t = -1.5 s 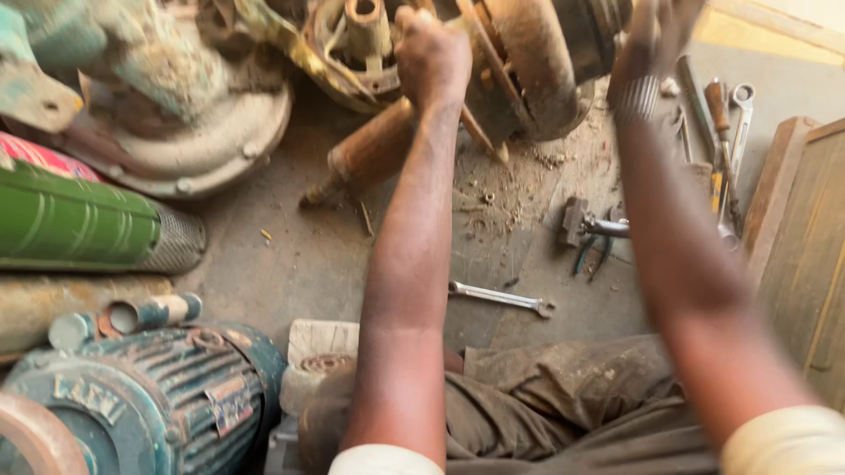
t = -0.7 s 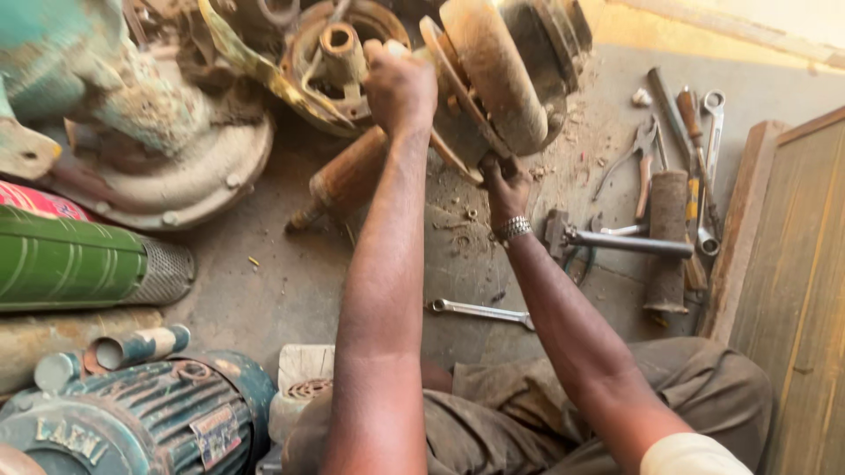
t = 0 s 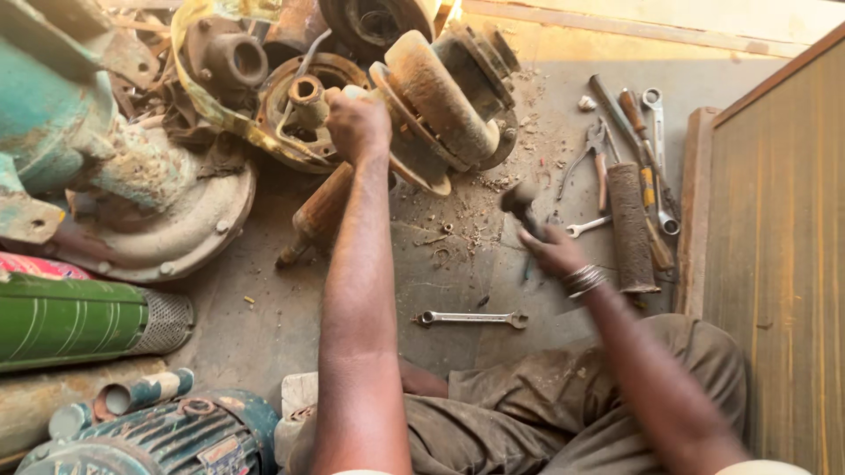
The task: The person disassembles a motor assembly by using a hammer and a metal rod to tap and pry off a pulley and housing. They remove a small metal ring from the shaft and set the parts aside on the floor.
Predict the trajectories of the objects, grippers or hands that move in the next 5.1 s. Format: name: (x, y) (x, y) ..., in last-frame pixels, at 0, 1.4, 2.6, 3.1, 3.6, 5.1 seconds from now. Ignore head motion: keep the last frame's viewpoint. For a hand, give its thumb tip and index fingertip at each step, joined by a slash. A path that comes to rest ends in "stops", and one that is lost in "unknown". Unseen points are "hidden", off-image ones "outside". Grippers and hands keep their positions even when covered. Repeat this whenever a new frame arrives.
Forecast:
metal-handled hammer: (533, 224) (495, 237) (549, 248) (549, 248) (549, 248) (549, 234)
left hand: (356, 108)/(346, 109) (351, 98)/(341, 98) (356, 101)/(349, 111) (351, 98)/(343, 96) (417, 136)/(397, 125) (413, 161)/(392, 119)
right hand: (532, 240)/(530, 250) (506, 223)/(480, 226) (450, 181)/(453, 173) (486, 175)/(492, 157) (460, 83)/(459, 42) (537, 240)/(551, 227)

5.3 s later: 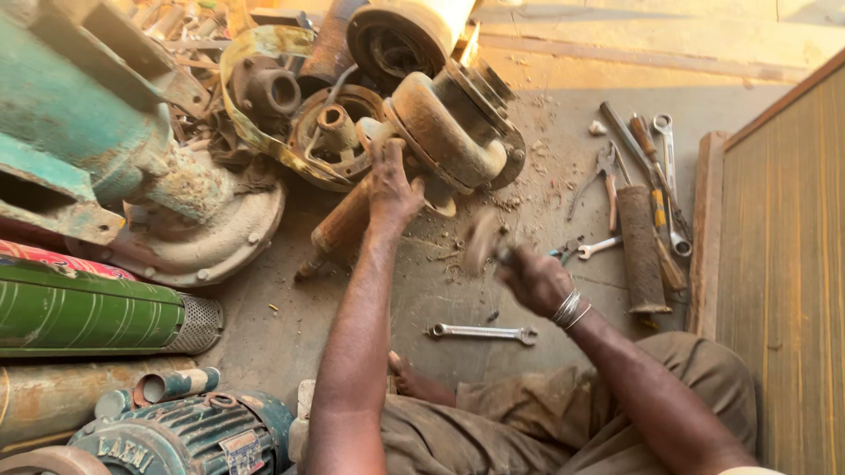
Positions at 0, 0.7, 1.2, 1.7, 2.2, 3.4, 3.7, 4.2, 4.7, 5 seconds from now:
metal-handled hammer: (508, 259) (511, 207) (570, 225) (589, 227) stops
long wooden-handled screwdriver: (659, 244) (659, 244) (659, 244) (659, 244) hidden (515, 262) (521, 252) (489, 269) (497, 264) (505, 260)
left hand: (419, 181)/(395, 139) (422, 176)/(399, 136) (423, 180)/(392, 137) (420, 180)/(389, 140) (417, 181)/(392, 146) (426, 169)/(404, 137) (424, 165)/(390, 130) (422, 161)/(378, 129) (422, 168)/(386, 131) (422, 167)/(387, 134)
right hand: (504, 259)/(511, 250) (505, 219)/(512, 215) (558, 231)/(578, 233) (566, 231)/(573, 222) (643, 220)/(648, 217) (548, 338)/(541, 297) (560, 314)/(547, 277) (496, 335)/(504, 294) (528, 332)/(522, 290) (535, 327)/(528, 288)

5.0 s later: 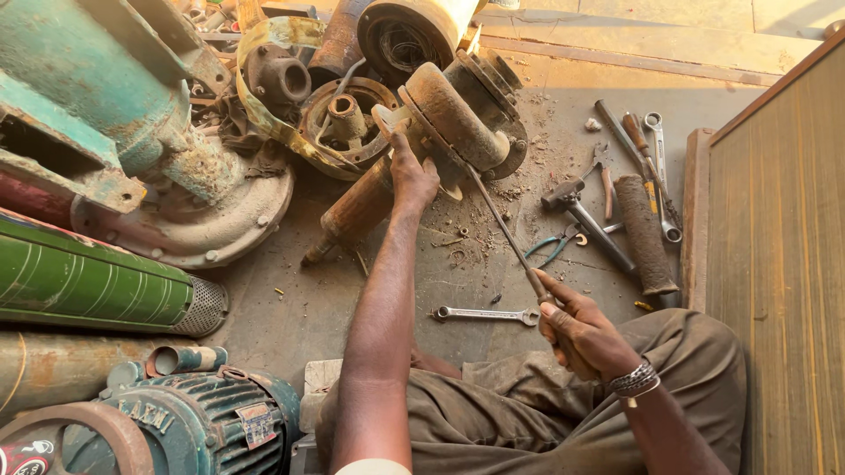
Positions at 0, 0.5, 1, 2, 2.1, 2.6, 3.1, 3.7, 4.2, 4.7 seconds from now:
long wooden-handled screwdriver: (512, 244) (468, 249) (487, 226) (505, 239) (529, 227) (575, 221) (577, 230) stops
small rusty metal nut: (462, 231) (462, 231) (462, 231) (462, 231) (462, 231) (462, 231) (471, 233) (454, 236) (409, 244) (333, 150)
left hand: (430, 158)/(398, 125) (426, 164)/(390, 127) (419, 153)/(383, 114) (417, 150)/(398, 122) (417, 147)/(398, 120) (421, 154)/(412, 147) (470, 224)/(480, 222) (454, 217)/(463, 223) (386, 230)/(394, 227) (288, 136)/(315, 130)
right hand: (541, 308)/(532, 273) (469, 303)/(477, 279) (495, 276)/(498, 239) (519, 303)/(517, 282) (553, 292)/(555, 282) (587, 257)/(601, 230) (517, 239)/(509, 215) (477, 220)/(483, 216) (487, 216)/(486, 199) (488, 227)/(487, 215)

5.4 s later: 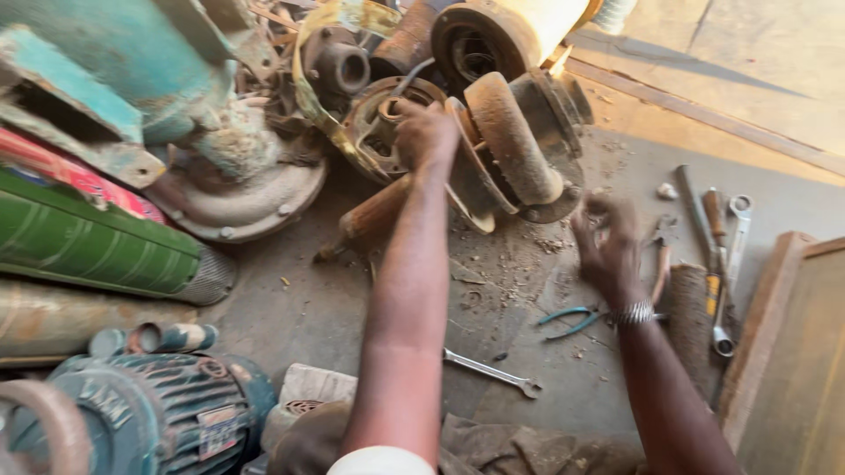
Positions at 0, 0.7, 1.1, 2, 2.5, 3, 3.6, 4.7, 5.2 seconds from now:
rusty pump housing with rotor shaft: (482, 161) (492, 179) (501, 223) (515, 244) (514, 186) (514, 190) (520, 186) (514, 176) (515, 176)
long wooden-handled screwdriver: (617, 311) (617, 311) (617, 311) (617, 311) (617, 311) (631, 300) (641, 320) (498, 296) (518, 318)
left hand: (438, 102)/(419, 118) (442, 152)/(432, 151) (456, 203)/(444, 199) (485, 270)/(466, 254) (499, 217)/(475, 203) (508, 206)/(467, 160) (511, 202)/(479, 162) (492, 213)/(480, 177) (488, 213)/(463, 165)
right hand: (576, 216)/(588, 201) (544, 108)/(569, 106) (578, 186)/(602, 173) (589, 265)/(610, 227) (593, 221)/(631, 184) (632, 331)/(655, 306) (632, 324)/(636, 318) (469, 294)/(464, 284) (514, 333)/(499, 318)

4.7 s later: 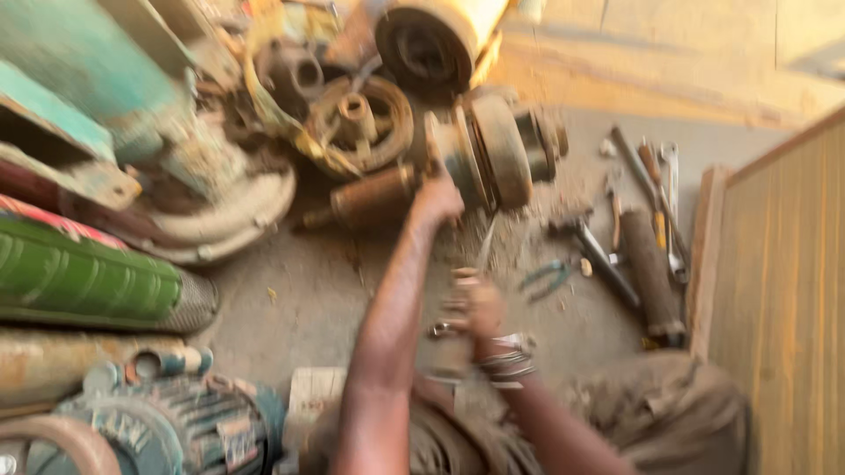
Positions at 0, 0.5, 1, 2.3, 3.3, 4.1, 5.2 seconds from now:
long wooden-handled screwdriver: (478, 267) (499, 278) (508, 274) (491, 249) (451, 276) (478, 272) (607, 229)
left hand: (458, 198)/(440, 166) (454, 197)/(424, 157) (469, 195)/(433, 156) (485, 166)/(426, 144) (477, 173)/(424, 154) (482, 189)/(417, 156) (440, 126)/(420, 138)
right hand: (450, 273)/(444, 265) (498, 296)/(482, 287) (511, 287)/(492, 279) (483, 244)/(466, 245) (447, 269)/(431, 272) (479, 265)/(467, 273) (598, 247)/(614, 236)

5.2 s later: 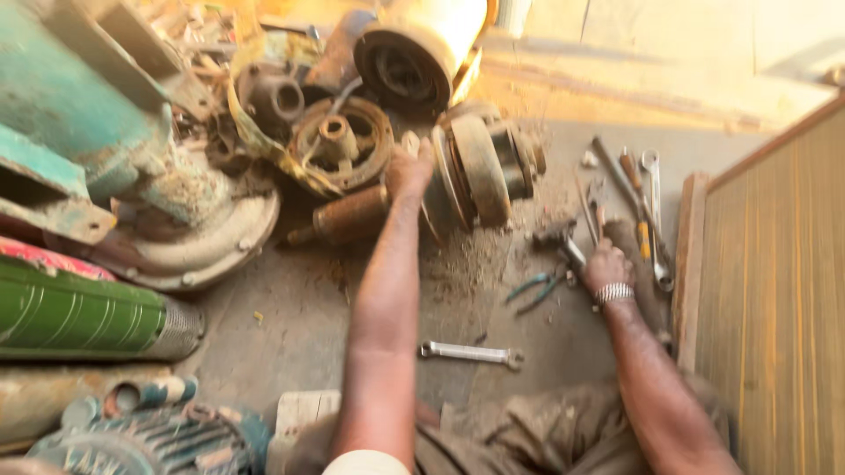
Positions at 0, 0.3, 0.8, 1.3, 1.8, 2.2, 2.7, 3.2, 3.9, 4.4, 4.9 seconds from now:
rusty pump housing with rotor shaft: (452, 178) (458, 184) (461, 227) (466, 251) (453, 246) (442, 273) (451, 256) (440, 263) (441, 226) (428, 270) (420, 195)
left hand: (422, 142)/(404, 154) (417, 160)/(412, 167) (425, 234)/(414, 229) (419, 252)/(415, 256) (424, 276)/(426, 283) (408, 302)/(409, 306) (408, 270)/(408, 281) (396, 277)/(398, 287) (401, 225)/(395, 243) (380, 288)/(393, 292) (382, 212)/(393, 231)
right hand: (587, 256)/(602, 244) (561, 201)/(576, 184) (461, 121)/(480, 111) (509, 147)/(521, 157) (446, 144)/(461, 145) (443, 196)/(459, 202) (525, 237)/(539, 218) (534, 257)/(525, 248) (519, 221)/(528, 211) (505, 297)/(529, 274) (502, 176)/(504, 179)

